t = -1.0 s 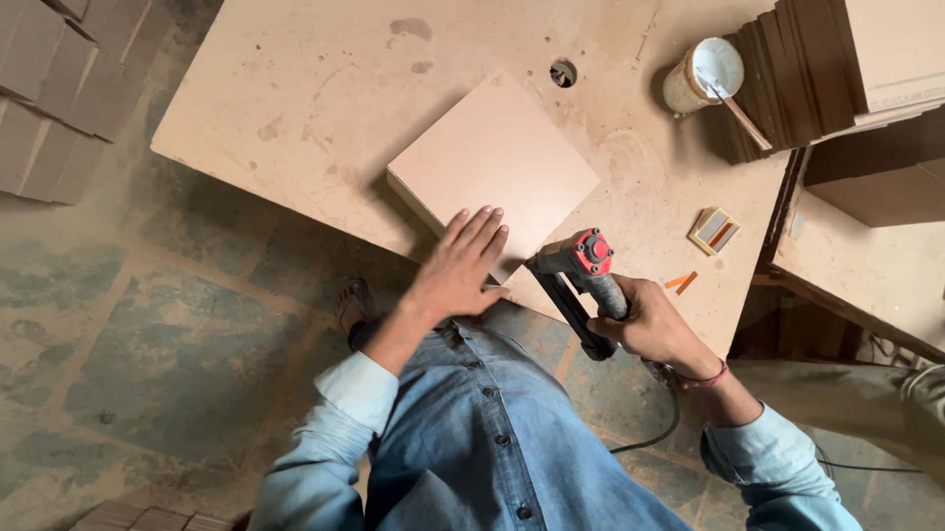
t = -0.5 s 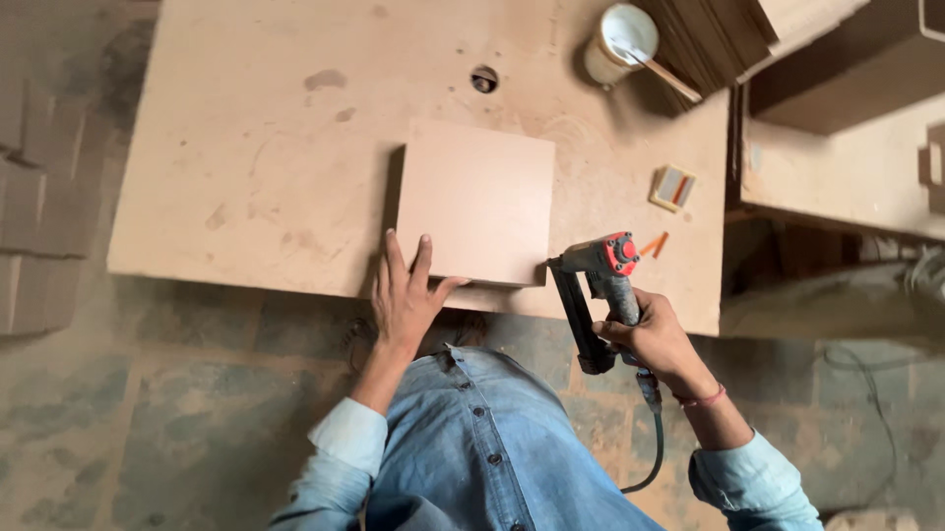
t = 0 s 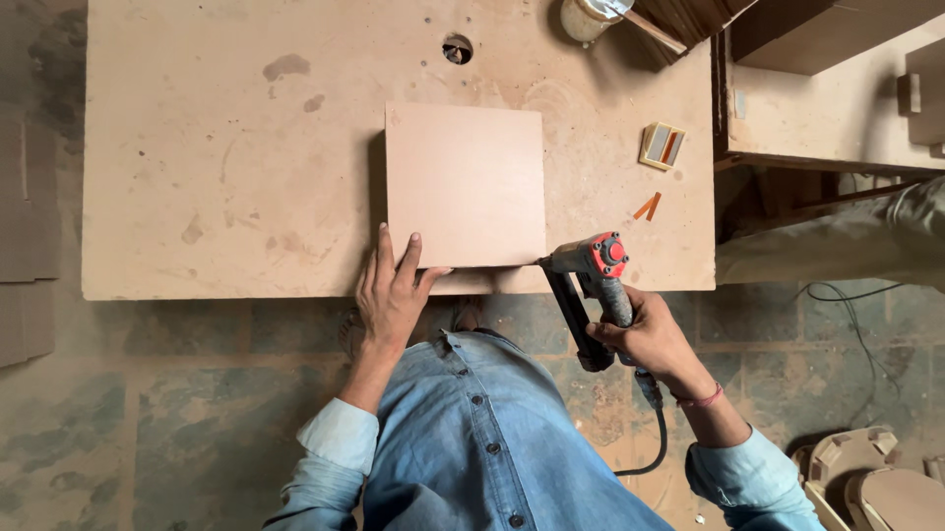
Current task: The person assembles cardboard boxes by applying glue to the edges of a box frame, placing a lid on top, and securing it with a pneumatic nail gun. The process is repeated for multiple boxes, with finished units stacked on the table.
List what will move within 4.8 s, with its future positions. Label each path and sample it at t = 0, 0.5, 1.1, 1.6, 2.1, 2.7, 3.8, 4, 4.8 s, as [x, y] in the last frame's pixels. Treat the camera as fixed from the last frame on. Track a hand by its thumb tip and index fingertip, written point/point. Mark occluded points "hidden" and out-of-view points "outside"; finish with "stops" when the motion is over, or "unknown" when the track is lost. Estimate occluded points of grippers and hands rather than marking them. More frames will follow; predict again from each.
closed square box: [464, 186] [464, 187] [462, 189] [462, 185] [460, 189] [458, 192] outside outside outside
pneumatic nail gun: [594, 288] [551, 293] [537, 295] [472, 293] [521, 285] [596, 210] hidden hidden hidden
left hand: [447, 269]/[417, 231] [422, 270]/[411, 240] [410, 268]/[412, 245] [397, 270]/[413, 248] [394, 272]/[411, 250] [395, 191]/[389, 172] outside outside outside
right hand: [590, 329]/[588, 301] [556, 335]/[553, 307] [539, 338]/[540, 314] [479, 340]/[478, 305] [517, 326]/[528, 315] [609, 210]/[611, 200] outside outside outside

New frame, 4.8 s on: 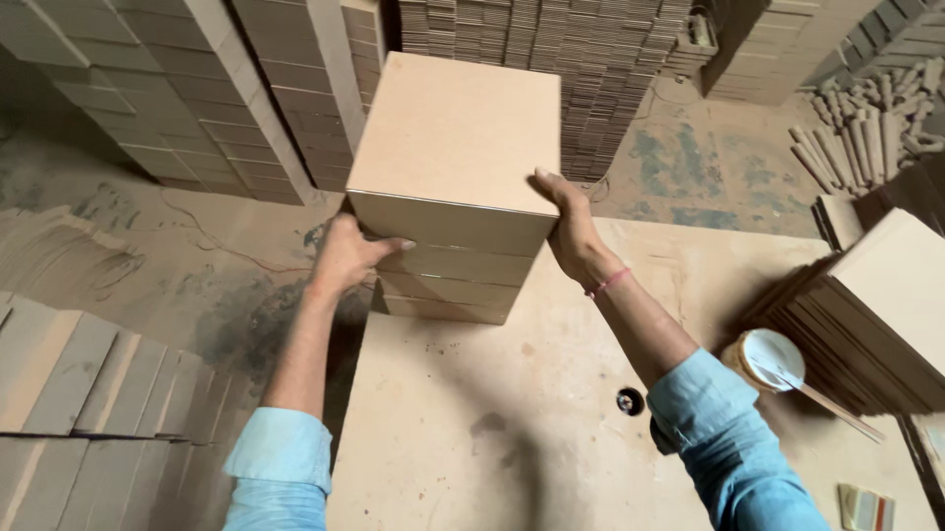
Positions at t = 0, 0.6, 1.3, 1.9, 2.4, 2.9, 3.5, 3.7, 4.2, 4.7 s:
closed square box: [458, 148] [428, 166] [428, 166] [428, 166] [428, 166] [428, 166] hidden hidden hidden hidden
glue spreader stick: [828, 403] [828, 403] [828, 403] [828, 403] [819, 372] [800, 425] [686, 489] outside outside outside
left hand: [413, 244]/[390, 209] [477, 434]/[454, 410] outside/[596, 502] outside/[509, 527] outside/[489, 509] outside/[491, 498] outside/[496, 491] outside/[497, 490] outside/[501, 493] outside
right hand: [545, 171]/[538, 171] [880, 316]/outside outside outside [827, 384]/[829, 367] [807, 435]/[788, 440] [708, 504]/[690, 483] outside outside outside

